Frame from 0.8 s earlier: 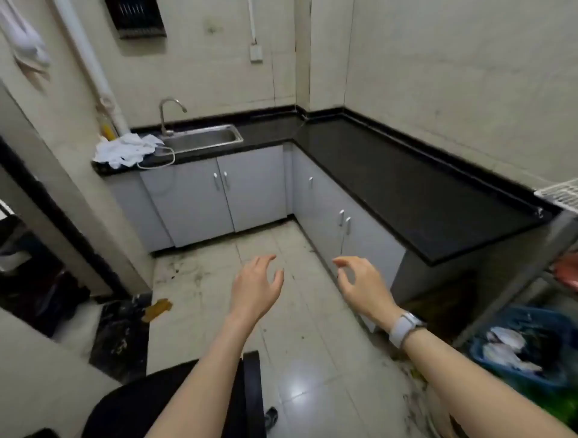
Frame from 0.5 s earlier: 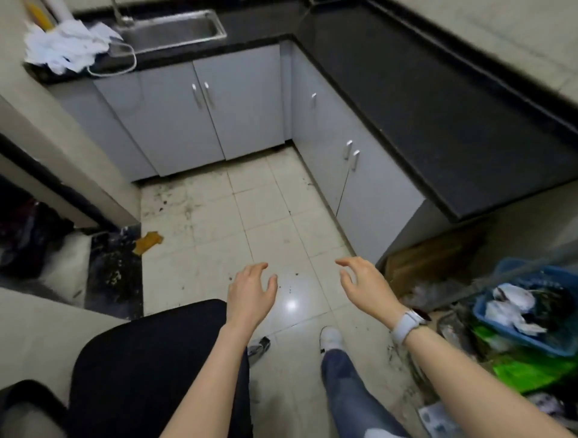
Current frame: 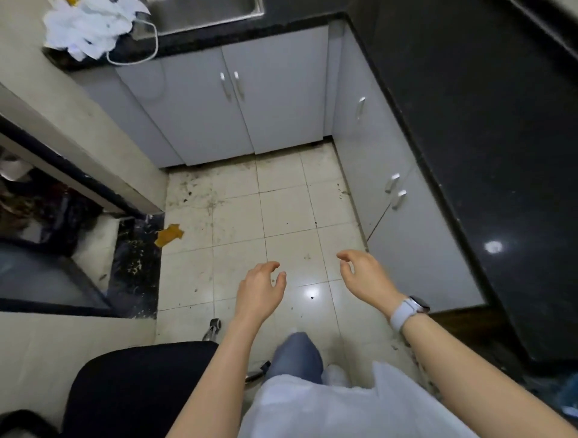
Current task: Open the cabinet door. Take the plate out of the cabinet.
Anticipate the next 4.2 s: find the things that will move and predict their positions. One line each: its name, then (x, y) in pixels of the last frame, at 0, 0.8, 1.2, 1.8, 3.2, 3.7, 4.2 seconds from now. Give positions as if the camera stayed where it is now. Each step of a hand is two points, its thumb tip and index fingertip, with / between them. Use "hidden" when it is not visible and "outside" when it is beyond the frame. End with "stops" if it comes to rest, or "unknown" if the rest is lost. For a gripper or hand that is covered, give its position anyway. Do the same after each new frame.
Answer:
grey cabinet door: (351, 126) (351, 126) (351, 126) (351, 126) (311, 72) (327, 80) (327, 80)
left hand: (281, 272)/(276, 262) (278, 103)/(276, 106) (298, 60)/(298, 65) (343, 89)/(349, 92) (285, 53)/(291, 42) (319, 90)/(330, 83) (343, 120)/(358, 111)
right hand: (344, 262)/(338, 256) (320, 104)/(317, 110) (330, 74)/(329, 81) (360, 106)/(365, 119) (288, 90)/(290, 85) (325, 114)/(327, 112) (370, 117)/(372, 119)

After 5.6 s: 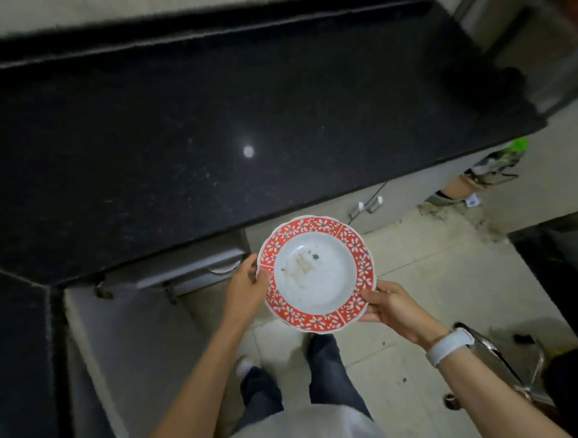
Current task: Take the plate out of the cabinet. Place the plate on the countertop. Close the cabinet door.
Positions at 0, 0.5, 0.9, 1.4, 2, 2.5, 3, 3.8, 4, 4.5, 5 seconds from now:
grey cabinet door: (135, 352) (135, 352) (135, 352) (135, 352) (135, 352) (135, 352) (135, 352) (135, 352) (135, 352) (147, 347) (171, 306)
white plate with red patterned rim: (316, 274) (456, 136) (473, 59) (455, 14) (433, 6) (426, 11) (426, 11) hidden hidden hidden hidden
left hand: (265, 267)/(263, 253) (398, 135)/(390, 134) (427, 59)/(419, 63) (422, 17)/(413, 26) (407, 13)/(397, 14) (415, 29)/(396, 24) (407, 133)/(388, 138) outside outside outside (123, 378)/(95, 345)
right hand: (352, 292)/(342, 288) (472, 168)/(463, 164) (490, 82)/(488, 74) (472, 32)/(473, 22) (450, 6)/(448, 7) (461, 34)/(453, 38) (427, 115)/(414, 117) (300, 377)/(286, 385) (205, 416)/(186, 422) outside/(122, 436) (210, 361)/(182, 332)

